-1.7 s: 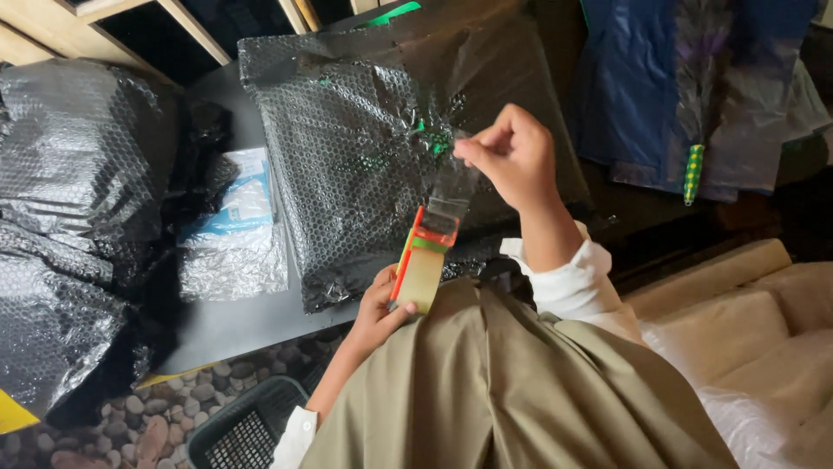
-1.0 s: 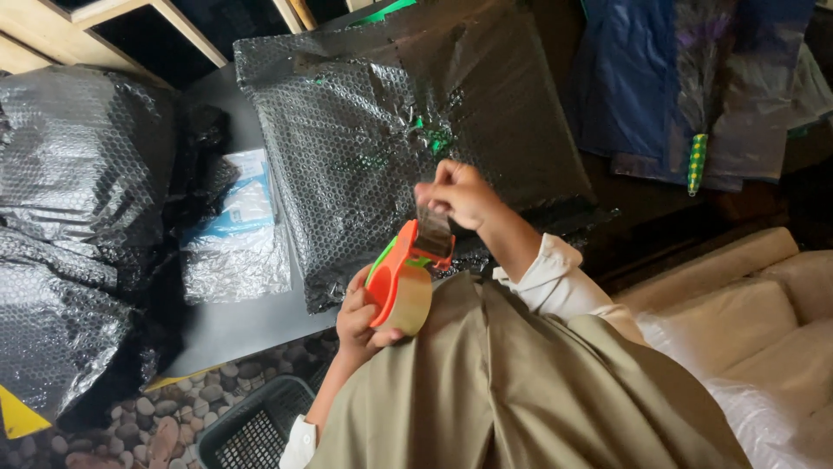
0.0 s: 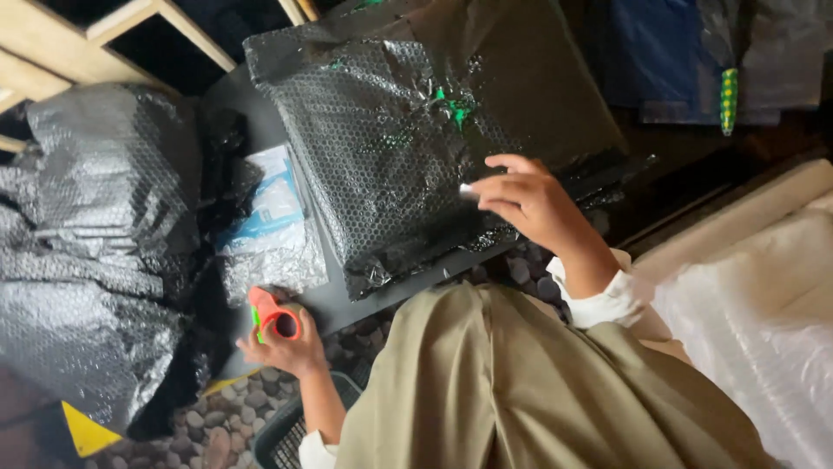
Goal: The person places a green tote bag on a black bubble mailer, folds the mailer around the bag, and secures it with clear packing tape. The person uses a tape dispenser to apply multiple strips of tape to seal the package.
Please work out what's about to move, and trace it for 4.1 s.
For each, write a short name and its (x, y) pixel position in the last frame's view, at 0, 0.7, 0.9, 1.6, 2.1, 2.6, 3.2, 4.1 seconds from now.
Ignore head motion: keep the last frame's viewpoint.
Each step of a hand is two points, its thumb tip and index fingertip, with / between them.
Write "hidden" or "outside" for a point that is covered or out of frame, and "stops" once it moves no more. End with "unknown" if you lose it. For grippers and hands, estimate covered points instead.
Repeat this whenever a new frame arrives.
black bubble-wrapped package: (432, 130) (432, 130) (432, 130) (432, 130) (432, 130) (432, 130) (422, 112) (417, 109)
strip of clear tape: (466, 193) (483, 203) (498, 169) (510, 96) (500, 107) (497, 100) (443, 115) (430, 117)
left hand: (305, 310)/(278, 320) (463, 220)/(458, 213) (469, 191)/(462, 173) (442, 149)/(431, 107) (440, 107)/(426, 102) (442, 108)/(431, 120) (428, 118)/(420, 122) (445, 135)/(423, 123)
right hand: (475, 203)/(480, 204) (506, 193)/(511, 184) (525, 151)/(531, 148) (538, 81)/(538, 76) (507, 102)/(506, 94) (504, 92)/(508, 84) (444, 103)/(451, 107) (429, 103)/(445, 116)

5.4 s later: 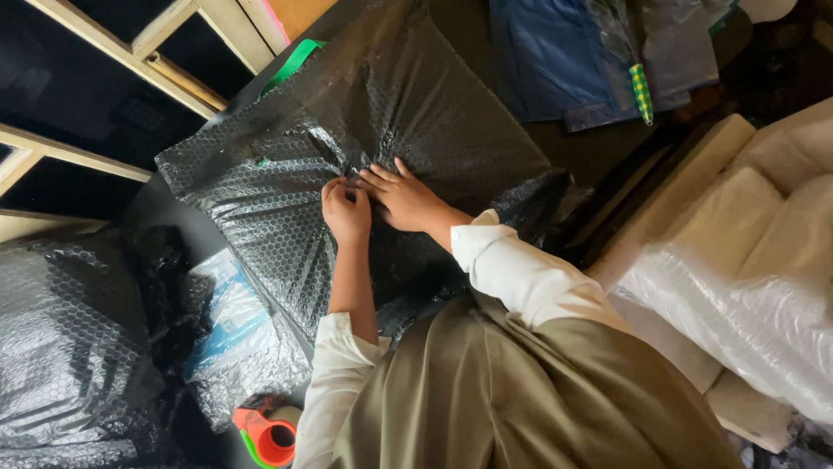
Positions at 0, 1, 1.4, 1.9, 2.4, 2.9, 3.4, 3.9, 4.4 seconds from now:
orange tape dispenser with clear tape roll: (269, 433) (269, 433) (269, 433) (269, 433) (269, 433) (266, 429) (273, 426) (348, 302) (432, 242)
black bubble-wrapped package: (358, 173) (362, 170) (373, 176) (364, 141) (359, 146) (361, 142) (364, 142) (372, 141) (372, 141)
strip of clear tape: (363, 181) (360, 127) stops
left hand: (355, 193)/(353, 198) (359, 205)/(352, 185) (326, 314)/(280, 316) (338, 274)/(289, 286) (358, 316)/(335, 325) (308, 409)/(279, 439) (291, 411)/(289, 430) (346, 336)/(346, 331) (450, 273)/(382, 251)
right hand: (379, 208)/(362, 184) (383, 203)/(383, 152) (521, 149)/(532, 119) (490, 108)/(505, 66) (484, 116)/(499, 66) (488, 111)/(503, 68) (492, 110)/(506, 68) (468, 141)/(467, 93) (471, 223)/(433, 187)

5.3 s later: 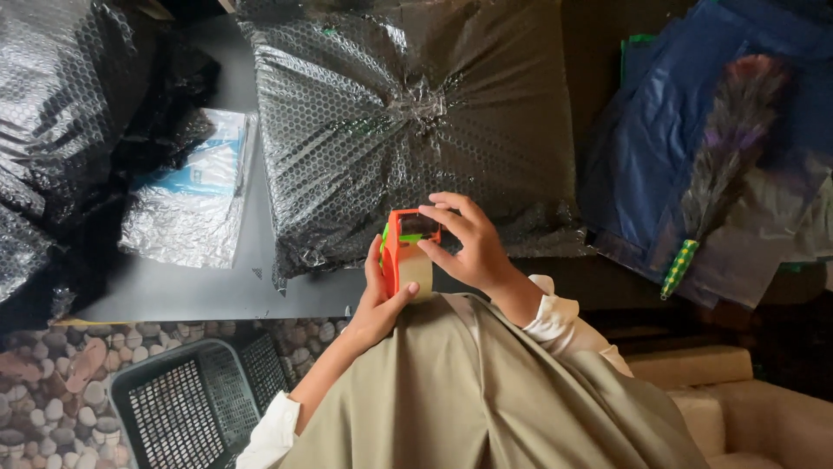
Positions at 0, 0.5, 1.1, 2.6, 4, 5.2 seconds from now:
orange tape dispenser with clear tape roll: (407, 254) (408, 251) (401, 254) (386, 280) (208, 330) (212, 362)
left hand: (418, 283)/(378, 231) (417, 281)/(376, 232) (417, 282)/(372, 232) (384, 292)/(370, 309) (249, 356)/(226, 351) (230, 374)/(220, 380)
right hand: (419, 242)/(422, 208) (423, 235)/(425, 207) (427, 230)/(428, 225) (418, 253)/(417, 252) (268, 306)/(267, 293) (290, 279)/(296, 266)

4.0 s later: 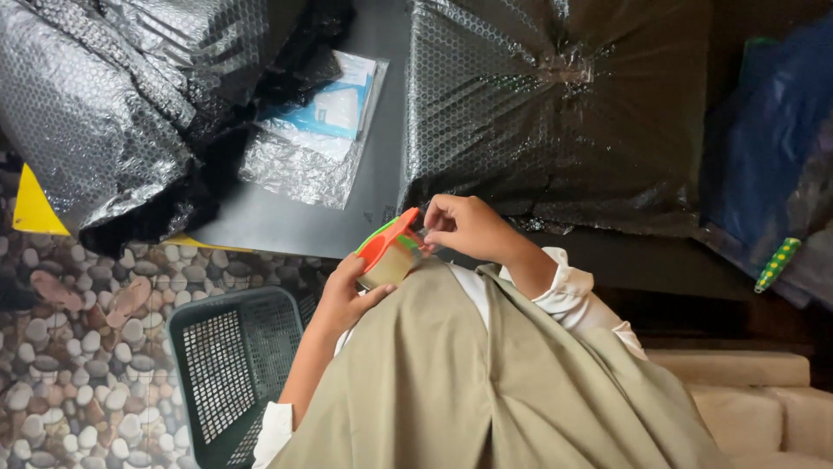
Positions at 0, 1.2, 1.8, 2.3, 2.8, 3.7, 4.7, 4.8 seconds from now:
orange tape dispenser with clear tape roll: (389, 250) (396, 279) (392, 288) (391, 295) (309, 323) (221, 411) (248, 321) (258, 307)
strip of clear tape: hidden (454, 236) (449, 248) (437, 258) (380, 252) (217, 252) (216, 264) (216, 264)
left hand: (396, 288)/(370, 281) (391, 298)/(374, 305) (378, 310)/(366, 318) (382, 319)/(379, 315) (300, 352)/(304, 356) (221, 437)/(230, 445) (249, 347)/(256, 360) (262, 331)/(268, 346)
right hand: (428, 240)/(430, 227) (461, 215)/(465, 204) (456, 229)/(459, 217) (423, 246)/(426, 240) (370, 245)/(371, 235) (215, 240)/(211, 234) (227, 298)/(211, 282) (254, 278)/(246, 264)

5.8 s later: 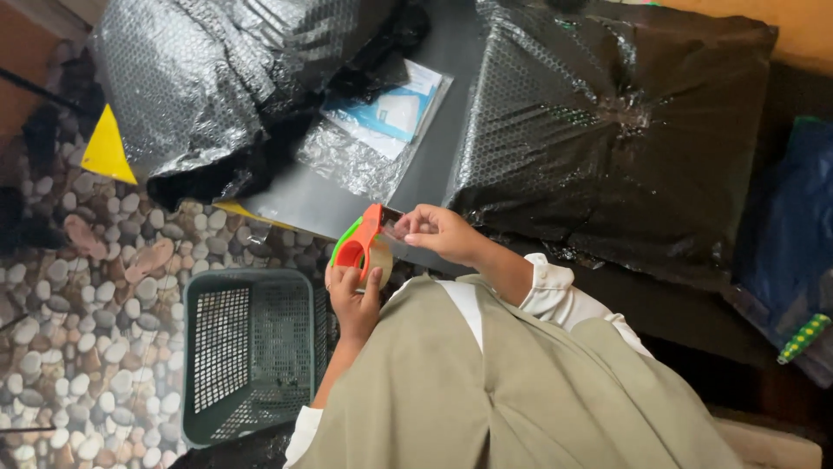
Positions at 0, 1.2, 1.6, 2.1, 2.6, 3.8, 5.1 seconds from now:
orange tape dispenser with clear tape roll: (366, 248) (380, 283) (382, 287) (378, 296) (346, 317) (250, 319) (360, 272)
strip of clear tape: (394, 227) (420, 219) (416, 226) (407, 245) (397, 270) (282, 230) (284, 240)
left hand: (380, 271)/(366, 283) (362, 306)/(355, 322) (366, 316)/(358, 329) (373, 323)/(359, 339) (350, 350)/(340, 353) (247, 345)/(252, 365) (378, 293)/(354, 301)
right hand: (403, 238)/(412, 233) (421, 212)/(442, 207) (416, 218)/(436, 214) (400, 236)/(418, 232) (380, 270)/(388, 264) (276, 241)/(278, 233) (389, 252)/(397, 247)

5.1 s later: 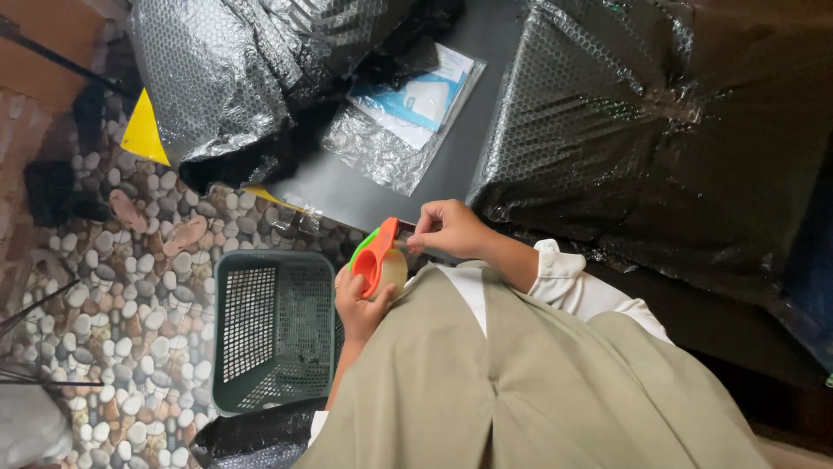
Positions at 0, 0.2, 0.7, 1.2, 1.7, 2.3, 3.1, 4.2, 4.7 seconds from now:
orange tape dispenser with clear tape roll: (380, 262) (388, 258) (407, 258) (409, 269) (392, 278) (296, 306) (295, 284) (388, 243) (415, 253)
strip of clear tape: (406, 240) (418, 237) (446, 216) (441, 220) (432, 252) (335, 235) stops
left hand: (397, 285)/(373, 291) (404, 289)/(378, 290) (411, 290)/(387, 296) (402, 296)/(387, 300) (392, 305)/(378, 308) (300, 337)/(296, 321) (289, 314)/(298, 311) (406, 274)/(392, 277) (426, 284)/(409, 280)
right hand: (409, 245)/(418, 240) (429, 233)/(437, 228) (459, 199)/(470, 193) (443, 205)/(453, 199) (419, 244)/(425, 241) (342, 224)/(352, 218) (311, 225)/(311, 207) (425, 232)/(428, 230) (433, 238)/(443, 236)

